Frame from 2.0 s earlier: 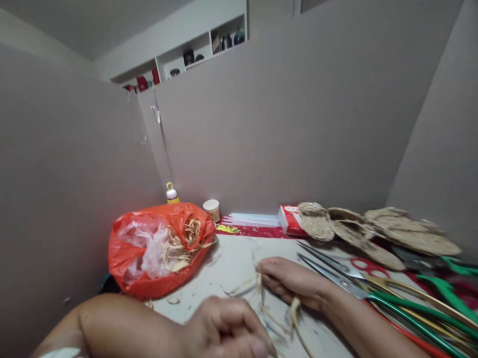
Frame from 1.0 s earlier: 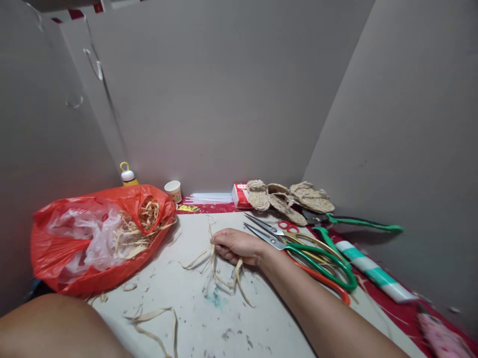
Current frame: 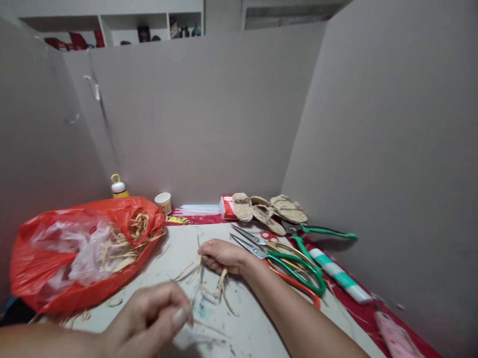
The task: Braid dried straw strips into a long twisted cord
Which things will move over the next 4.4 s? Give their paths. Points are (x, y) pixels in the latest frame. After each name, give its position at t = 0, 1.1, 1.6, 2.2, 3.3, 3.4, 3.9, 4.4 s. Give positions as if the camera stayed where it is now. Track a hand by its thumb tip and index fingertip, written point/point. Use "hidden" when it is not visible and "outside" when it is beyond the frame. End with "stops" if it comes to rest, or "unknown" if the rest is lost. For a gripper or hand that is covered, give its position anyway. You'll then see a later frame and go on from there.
partly braided bunch of dried straw strips: (202, 264) (194, 263) (192, 264) (191, 265) (189, 265) (190, 262) stops
right hand: (198, 257)/(207, 258) (194, 255)/(203, 262) (191, 257)/(201, 266) (190, 257)/(202, 268) (185, 259)/(191, 273) (185, 258)/(190, 273) (187, 256)/(196, 260) (186, 257)/(197, 261)

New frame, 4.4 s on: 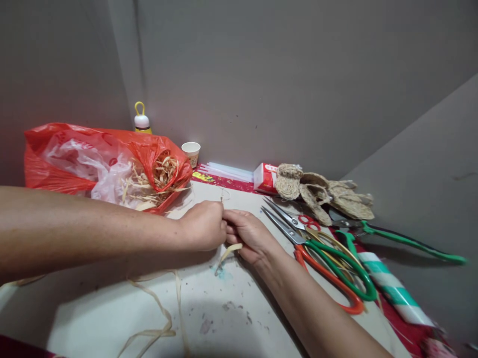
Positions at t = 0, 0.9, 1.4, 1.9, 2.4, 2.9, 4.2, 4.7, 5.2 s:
left hand: (227, 228)/(220, 228) (222, 224)/(221, 226) (222, 228)/(221, 229) (221, 221)/(222, 231) (224, 226)/(218, 228) (225, 224)/(220, 231) (226, 217)/(217, 225) (218, 224)/(214, 229) (215, 234)/(220, 238)
right hand: (217, 215)/(228, 223) (219, 219)/(230, 225) (221, 224)/(230, 229) (220, 226)/(223, 235) (220, 228)/(228, 236) (223, 226)/(227, 238) (217, 207)/(219, 222) (216, 219)/(227, 232) (214, 223)/(226, 232)

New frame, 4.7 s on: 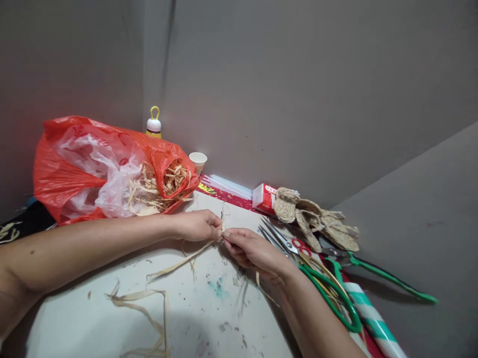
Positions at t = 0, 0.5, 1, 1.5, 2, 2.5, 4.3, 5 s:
left hand: (224, 239)/(218, 244) (219, 249)/(224, 253) (221, 254)/(225, 252) (219, 223)/(220, 229) (225, 239)/(224, 250) (218, 239)/(214, 248) (231, 238)/(222, 245) (217, 241)/(214, 249)

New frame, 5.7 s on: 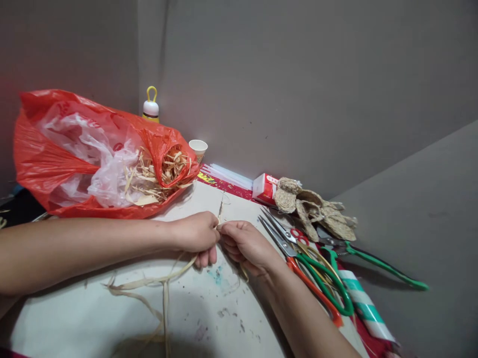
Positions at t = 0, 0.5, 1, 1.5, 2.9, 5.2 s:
partly braided bunch of dried straw strips: (218, 229) (221, 225) (222, 229) (220, 234) (219, 233) (214, 238)
left hand: (219, 242)/(222, 249) (219, 247)/(223, 246) (223, 231)/(223, 232) (217, 232)/(215, 242) (225, 238)/(217, 240) unknown
right hand: (219, 231)/(236, 241) (218, 227)/(233, 240) (221, 227)/(230, 238) (219, 233)/(220, 245) (207, 264)/(206, 277) (216, 230)/(216, 240)

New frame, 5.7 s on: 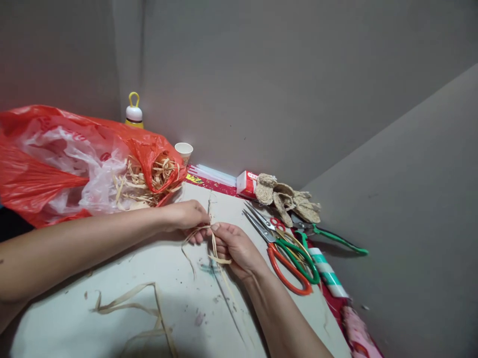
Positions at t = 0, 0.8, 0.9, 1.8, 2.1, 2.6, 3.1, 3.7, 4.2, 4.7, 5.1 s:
left hand: (213, 219)/(208, 228) (211, 235)/(204, 240) (211, 235)/(206, 239) (218, 233)/(209, 237) (220, 233)/(210, 237) (216, 238)/(209, 242) (211, 238)/(208, 241) (214, 240)/(207, 242) (220, 239)/(206, 238) stops
right hand: (211, 226)/(212, 236) (211, 235)/(212, 246) (212, 235)/(211, 246) (208, 250)/(204, 255) (211, 242)/(220, 260) (215, 224)/(218, 228) (209, 217)/(211, 219) (215, 203)/(219, 208) (211, 232)/(207, 244) (211, 237)/(210, 246) (212, 235)/(212, 246)

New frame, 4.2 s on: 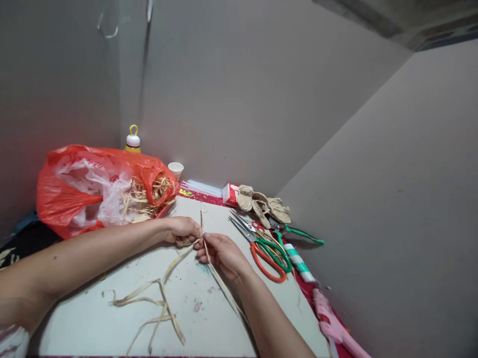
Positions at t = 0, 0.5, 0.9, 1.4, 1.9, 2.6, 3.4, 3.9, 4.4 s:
right hand: (203, 234)/(201, 244) (204, 240)/(203, 247) (205, 238)/(205, 247) (218, 227)/(218, 236) (238, 220)/(238, 227) (239, 220)/(238, 230) (238, 220)/(239, 232) (233, 220)/(235, 230) (211, 222)/(213, 228)

